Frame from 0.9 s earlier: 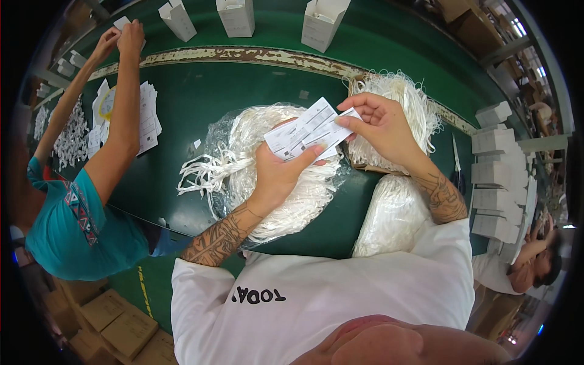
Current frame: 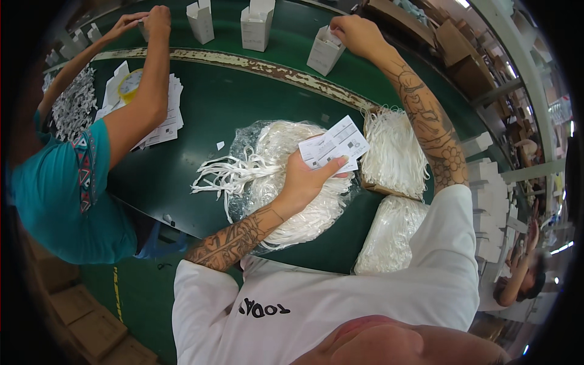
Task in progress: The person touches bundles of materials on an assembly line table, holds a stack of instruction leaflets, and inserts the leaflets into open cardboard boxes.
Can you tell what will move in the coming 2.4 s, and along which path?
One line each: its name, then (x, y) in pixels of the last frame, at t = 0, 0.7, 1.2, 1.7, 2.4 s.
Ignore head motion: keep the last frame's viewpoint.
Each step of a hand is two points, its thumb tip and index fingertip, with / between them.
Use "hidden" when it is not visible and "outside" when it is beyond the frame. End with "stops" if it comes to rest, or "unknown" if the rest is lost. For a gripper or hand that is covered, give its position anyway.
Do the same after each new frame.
single white instruction leaflet: hidden hidden (347, 134) (351, 147) (422, 126)
left hand: (343, 161)/(339, 140) (340, 161)/(338, 143) (335, 153)/(334, 140) (325, 146)/(333, 136) (327, 161)/(322, 143)
right hand: (335, 29)/(335, 26) (353, 94)/(351, 88) (366, 142)/(360, 135) (372, 141)/(360, 139) (430, 118)/(430, 113)

